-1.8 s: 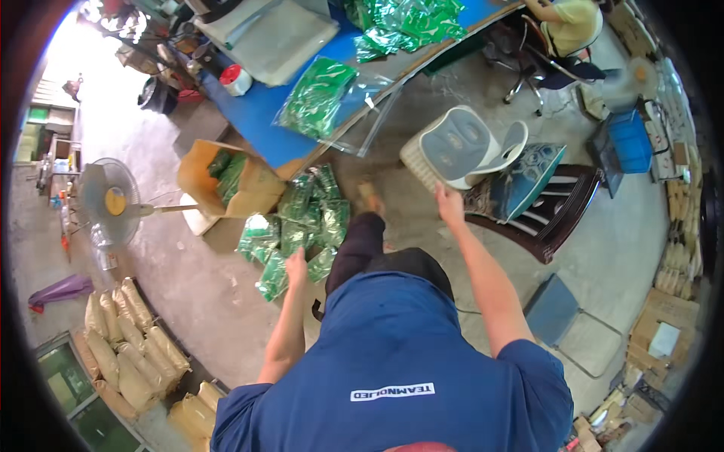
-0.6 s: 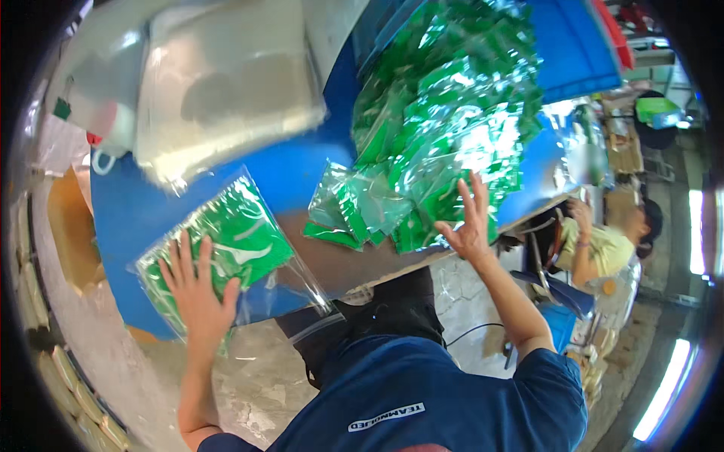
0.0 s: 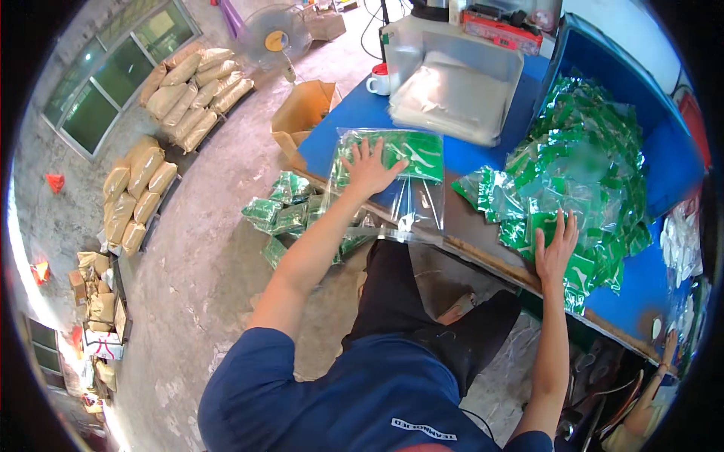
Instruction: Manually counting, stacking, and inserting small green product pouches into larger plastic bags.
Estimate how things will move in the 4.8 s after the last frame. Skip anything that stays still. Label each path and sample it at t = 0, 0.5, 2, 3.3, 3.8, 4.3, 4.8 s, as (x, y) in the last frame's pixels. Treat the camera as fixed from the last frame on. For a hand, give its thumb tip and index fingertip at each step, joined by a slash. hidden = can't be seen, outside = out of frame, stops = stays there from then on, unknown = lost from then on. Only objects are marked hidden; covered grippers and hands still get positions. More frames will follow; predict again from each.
large clear bag holding green pouches: (390, 179) (375, 153) (387, 159) stops
stack of small green pouches: hidden hidden (460, 263) (492, 329) (525, 278) (568, 270) (530, 231)
left hand: (407, 166)/(381, 137) (380, 142)/(359, 118) (461, 274)/(465, 266) (490, 317)/(502, 310) (521, 292)/(536, 266) (567, 271)/(571, 253) (539, 252)/(535, 208)
right hand: (540, 232)/(561, 211) (543, 257)/(565, 240) (527, 296)/(562, 279) (565, 322)/(571, 308) (554, 350)/(546, 349) (483, 340)/(483, 336) (484, 305)/(485, 306)

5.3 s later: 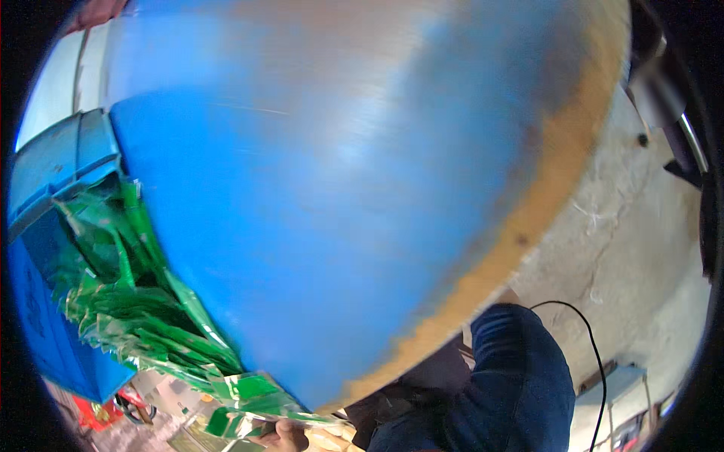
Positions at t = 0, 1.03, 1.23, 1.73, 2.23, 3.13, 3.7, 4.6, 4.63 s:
stack of small green pouches: (251, 405) outside outside (320, 428) (332, 441) (318, 416) (327, 416) (318, 414) (319, 413)
small green and clear pouch: hidden (412, 375) outside hidden hidden hidden hidden hidden hidden
small green and clear pouch: hidden hidden hidden hidden hidden (261, 406) (295, 444) (306, 434) (306, 434)
left hand: (262, 427)/(230, 412) outside/(256, 448) outside (336, 438)/(328, 426) (329, 436)/(317, 440) (328, 428)/(321, 411) (328, 428)/(328, 408) (327, 426)/(318, 408) (327, 425)/(318, 408)
right hand: (416, 190)/(421, 184) (444, 421)/(436, 366) outside (302, 447)/(279, 422) (331, 437)/(315, 436) (313, 413)/(272, 411) (319, 433)/(302, 441) (336, 423)/(324, 430) (328, 420)/(312, 426)

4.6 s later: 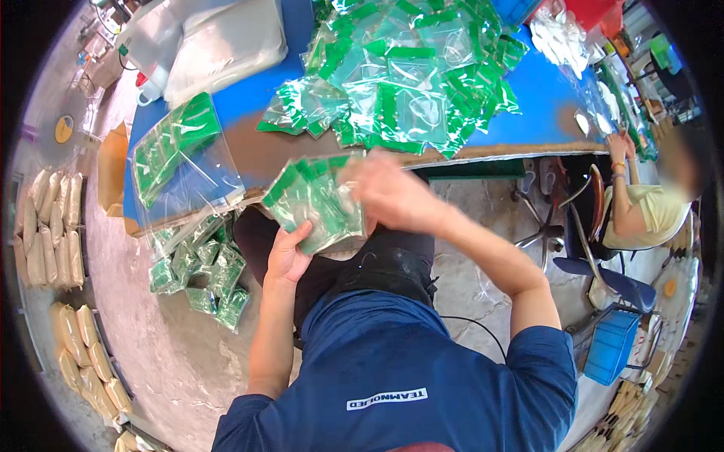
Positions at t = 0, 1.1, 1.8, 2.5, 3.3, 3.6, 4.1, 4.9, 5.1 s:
stack of small green pouches: (313, 203) (303, 201) (301, 205) (301, 195) (285, 199) (279, 203) (298, 201) (275, 211) (279, 212)
left hand: (305, 224)/(306, 203) (305, 226)/(302, 203) (306, 228)/(302, 205) (297, 214)/(301, 200) (289, 220)/(289, 199) (283, 232)/(282, 209) (305, 222)/(308, 200) (277, 227)/(283, 207) (280, 232)/(285, 214)
right hand: (374, 198)/(361, 186) (357, 103)/(400, 63) (354, 87)/(398, 53) (343, 114)/(343, 93) (337, 175)/(331, 141) (305, 115)/(307, 85) (347, 187)/(340, 159) (300, 173)/(290, 159) (309, 122)/(323, 81)

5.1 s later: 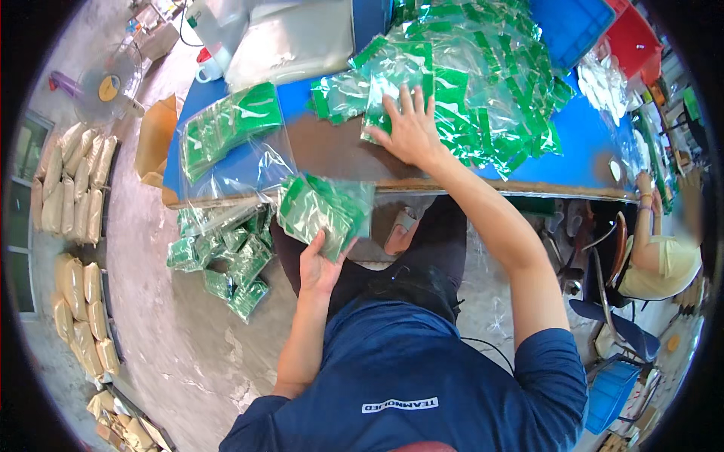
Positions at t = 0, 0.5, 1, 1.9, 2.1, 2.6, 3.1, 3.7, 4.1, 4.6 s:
stack of small green pouches: (322, 214) (322, 213) (318, 203) (327, 208) (344, 229) (374, 225) (312, 180) (328, 191) (335, 136) (340, 145)
small green and clear pouch: (394, 113) (364, 174) (342, 199) hidden hidden hidden hidden hidden hidden hidden
small green and clear pouch: hidden hidden (432, 138) (434, 136) (412, 150) (387, 192) hidden hidden hidden hidden
small green and clear pouch: hidden hidden hidden hidden hidden (410, 121) (396, 142) (348, 196) hidden hidden
left hand: (321, 232)/(327, 216) (323, 236)/(322, 213) (321, 227)/(321, 205) (323, 243)/(323, 217) (345, 259)/(343, 232) (352, 240)/(362, 218) (315, 217)/(313, 189) (300, 220)/(325, 189) (342, 170)/(329, 136) (349, 182)/(336, 148)
right hand: (367, 132)/(385, 95) (356, 177)/(354, 180) (331, 155)/(340, 175) (400, 163)/(428, 129) (409, 198)/(408, 164) (401, 210)/(399, 175) (410, 163)/(406, 153) (356, 213)/(382, 149) (353, 174)/(376, 102) (353, 188)/(361, 139)

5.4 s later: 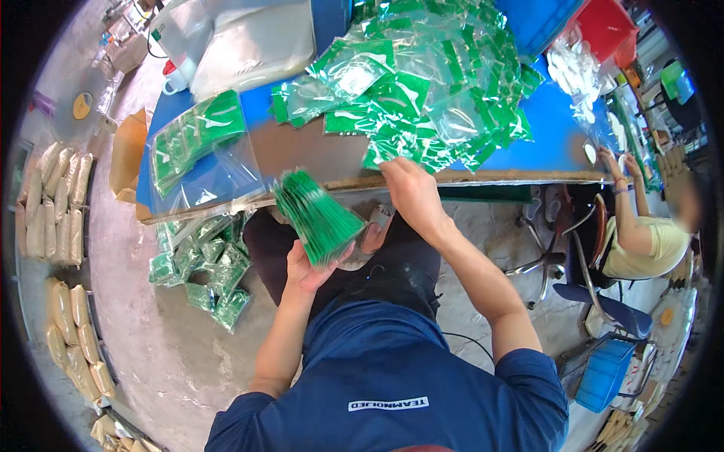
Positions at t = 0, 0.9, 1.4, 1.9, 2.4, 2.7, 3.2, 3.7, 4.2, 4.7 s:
stack of small green pouches: (317, 217) (339, 217) (343, 217) (319, 208) (331, 229) (301, 218) (283, 207) (273, 208) (272, 204) (280, 207)
small green and clear pouch: (405, 149) (435, 55) (345, 217) hidden hidden hidden hidden hidden hidden hidden
left hand: (291, 241)/(326, 211) (328, 246)/(338, 221) (337, 242)/(340, 219) (322, 231)/(325, 207) (319, 264)/(321, 216) (297, 259)/(304, 223) (281, 238)/(289, 210) (269, 240)/(281, 212) (267, 242)/(276, 213) (275, 245)/(287, 214)
right hand: (385, 179)/(386, 168) (445, 70)/(454, 66) (410, 163)/(431, 136) (399, 213)/(390, 165) (372, 182)/(366, 190) (337, 110)/(351, 91) (310, 129)/(307, 104) (308, 143)/(304, 120) (301, 151)/(284, 143) (342, 94)/(333, 84)

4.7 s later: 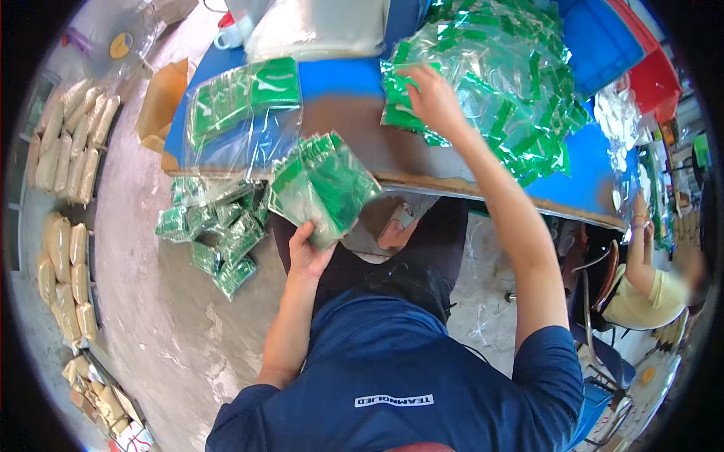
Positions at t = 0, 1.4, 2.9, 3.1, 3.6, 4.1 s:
stack of small green pouches: (322, 188) (338, 122) (338, 188) (351, 202) (341, 189) (343, 200)
left hand: (311, 225)/(327, 197) (351, 158)/(325, 98) (333, 222)/(337, 172) (349, 236)/(338, 163) (341, 228)/(348, 202) (341, 214)/(340, 194)
right hand: (409, 91)/(403, 79) (346, 164)/(369, 97) (383, 166)/(339, 203) (383, 198)/(336, 218) (352, 222)/(399, 152) (362, 231)/(383, 180)

